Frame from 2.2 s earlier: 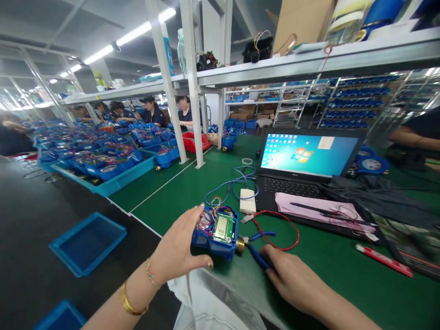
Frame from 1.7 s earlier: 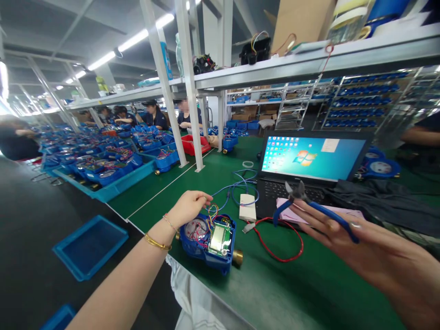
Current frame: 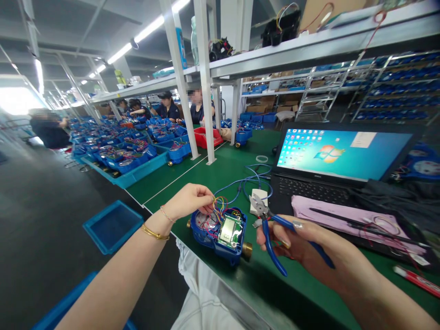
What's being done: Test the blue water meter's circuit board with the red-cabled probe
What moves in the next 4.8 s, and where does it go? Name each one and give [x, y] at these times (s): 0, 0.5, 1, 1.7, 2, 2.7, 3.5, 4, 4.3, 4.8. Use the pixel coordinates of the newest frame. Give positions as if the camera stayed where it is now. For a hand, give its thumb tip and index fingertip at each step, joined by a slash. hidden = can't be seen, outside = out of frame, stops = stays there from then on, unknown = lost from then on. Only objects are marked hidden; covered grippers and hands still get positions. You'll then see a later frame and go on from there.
blue-handled cutting pliers: [269, 223] [246, 220] [228, 217] [220, 218] [244, 223] [292, 232] [361, 258] stops
red-cabled test probe: [260, 222] [260, 222] [260, 222] [260, 222] [260, 222] [260, 222] [274, 216] [271, 236] [264, 225] [276, 225]
left hand: [216, 201]/[214, 204] [212, 204]/[208, 207] [212, 205]/[207, 207] [211, 203]/[204, 205] [212, 203]/[205, 204] [202, 195]/[200, 201] [204, 228]/[210, 233] [251, 250]/[246, 253] [243, 242]/[243, 261] [222, 225]/[224, 239]
right hand: [290, 222]/[290, 248] [239, 226]/[251, 243] [225, 222]/[235, 223] [220, 221]/[228, 221] [217, 221]/[225, 221] [294, 246]/[296, 250] [279, 219]/[276, 219] [279, 231]/[271, 224] [281, 238]/[283, 240] [268, 227]/[266, 236]

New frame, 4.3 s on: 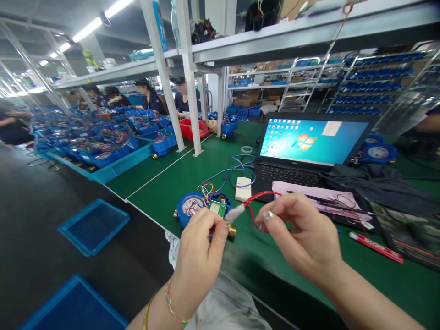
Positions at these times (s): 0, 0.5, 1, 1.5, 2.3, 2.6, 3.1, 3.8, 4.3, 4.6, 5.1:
red-cabled test probe: [243, 205] [255, 204] [247, 205] [255, 203] [328, 215] [316, 211] [323, 214] [330, 222] [330, 223] [331, 222] [317, 208]
red utility knife: [377, 247] [377, 247] [377, 247] [377, 247] [360, 233] [356, 224] [349, 234] [340, 232] [342, 231] [343, 232] [378, 185]
dark grey cloth: [371, 186] [371, 186] [371, 186] [371, 186] [371, 186] [371, 186] [371, 186] [371, 186] [371, 186] [371, 186] [362, 176]
left hand: [225, 223]/[225, 240] [204, 209]/[207, 222] [213, 233]/[217, 192] [233, 220]/[243, 197] [322, 216]/[317, 226] [310, 213]/[307, 225] [317, 214]/[309, 230] [326, 222]/[314, 239] [326, 221]/[314, 239] [328, 221]/[314, 239] [315, 209]/[307, 226]
right hand: [259, 215]/[261, 217] [247, 207]/[247, 217] [240, 209]/[241, 209] [253, 204]/[249, 224] [358, 237]/[359, 232] [355, 225]/[347, 218] [338, 230]/[339, 237] [339, 233]/[340, 244] [341, 232]/[342, 245] [342, 232]/[343, 246] [364, 181]/[367, 186]

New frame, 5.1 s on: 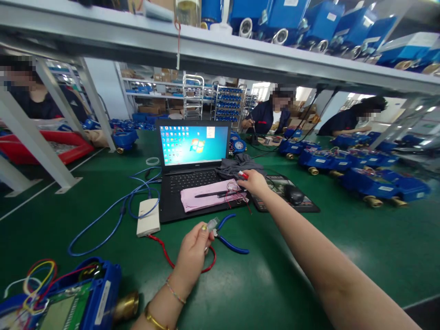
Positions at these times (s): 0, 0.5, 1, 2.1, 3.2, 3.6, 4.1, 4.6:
red utility knife: [245, 175] [277, 160] [242, 211] [236, 212] [242, 213] [244, 215] [229, 226] [231, 218]
dark grey cloth: [238, 170] [252, 169] [239, 190] stops
right hand: [238, 175]/[241, 177] [265, 154]/[266, 159] [226, 219]/[224, 221] [223, 221]/[226, 223] [233, 220]/[232, 224] [238, 219]/[242, 219] [223, 230]/[227, 227] [225, 221]/[226, 225]

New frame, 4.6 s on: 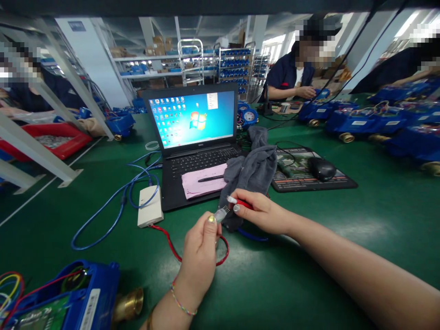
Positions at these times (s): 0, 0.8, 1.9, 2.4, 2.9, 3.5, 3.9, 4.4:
red-cabled test probe: [219, 215] [222, 217] [227, 226] [224, 222] [221, 222] [198, 211] [194, 278] hidden
red utility knife: [241, 204] [244, 195] [238, 203] [238, 199] [253, 179] [260, 230] stops
dark grey cloth: [250, 172] [250, 170] [248, 177] [248, 176] [247, 172] [249, 184] stops
left hand: [216, 216]/[219, 237] [218, 217]/[220, 238] [225, 227]/[226, 240] [221, 222]/[222, 241] [220, 220]/[221, 240] [200, 211]/[204, 222] [211, 314]/[202, 272] unknown
right hand: [233, 209]/[235, 212] [234, 201]/[235, 203] [234, 222]/[237, 217] [234, 211]/[235, 212] [237, 183]/[239, 189] [248, 216]/[242, 211] [206, 282]/[192, 262] unknown

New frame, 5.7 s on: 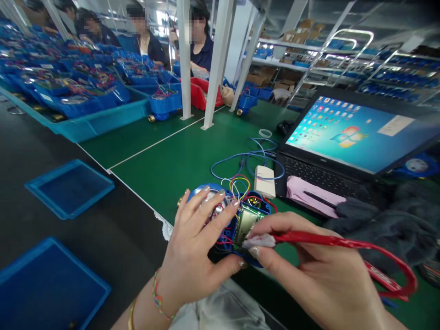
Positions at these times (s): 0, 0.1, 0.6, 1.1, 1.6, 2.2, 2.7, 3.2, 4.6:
red-cabled test probe: [278, 239] [276, 243] [271, 243] [268, 242] [269, 242] [266, 237] stops
left hand: [240, 250]/[236, 208] [237, 249]/[236, 210] [236, 247]/[235, 210] [236, 244]/[236, 209] [232, 240]/[236, 207] [230, 233]/[236, 204] stops
right hand: [258, 242]/[255, 241] [256, 247]/[254, 244] [253, 247]/[252, 243] [251, 245]/[250, 243] [249, 242]/[249, 246] [248, 233]/[248, 241] stops

